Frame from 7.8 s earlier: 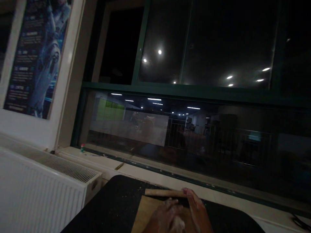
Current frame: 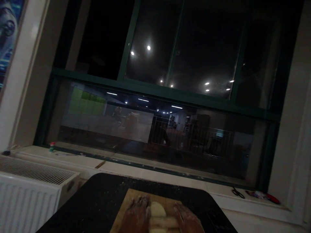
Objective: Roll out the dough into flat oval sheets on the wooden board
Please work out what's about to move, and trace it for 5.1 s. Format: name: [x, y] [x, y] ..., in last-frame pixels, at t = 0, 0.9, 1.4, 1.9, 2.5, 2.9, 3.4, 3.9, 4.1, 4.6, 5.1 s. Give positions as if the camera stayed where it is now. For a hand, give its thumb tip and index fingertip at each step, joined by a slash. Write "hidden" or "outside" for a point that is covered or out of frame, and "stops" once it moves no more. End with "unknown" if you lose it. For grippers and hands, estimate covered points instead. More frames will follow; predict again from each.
wooden rolling pin: [163, 223] [168, 229] [161, 208] [163, 208] [170, 222] [163, 205] [168, 220] [155, 204] [155, 202] [152, 211] [154, 215]
pale piece of dough: [158, 219] [160, 217] [158, 211] [159, 211] [157, 213] [159, 214] [161, 213] [157, 212] [156, 208] [155, 208] [155, 214]
left hand: [143, 214]/[150, 203] [150, 221]/[156, 209] [147, 206]/[150, 197] [153, 205]/[153, 191] [161, 224]/[161, 206] [152, 198]/[152, 186] [156, 215]/[159, 199] [141, 196]/[146, 187] [144, 191]/[146, 184] [138, 204]/[144, 195] [140, 206]/[145, 195]
right hand: [175, 212]/[171, 205] [183, 230]/[178, 218] [168, 186]/[166, 186] [169, 193]/[164, 190] [182, 220]/[178, 207] [171, 193]/[166, 189] [181, 223]/[176, 213] [169, 195]/[167, 196] [168, 199]/[165, 194] [162, 215]/[163, 206] [164, 217]/[161, 209]

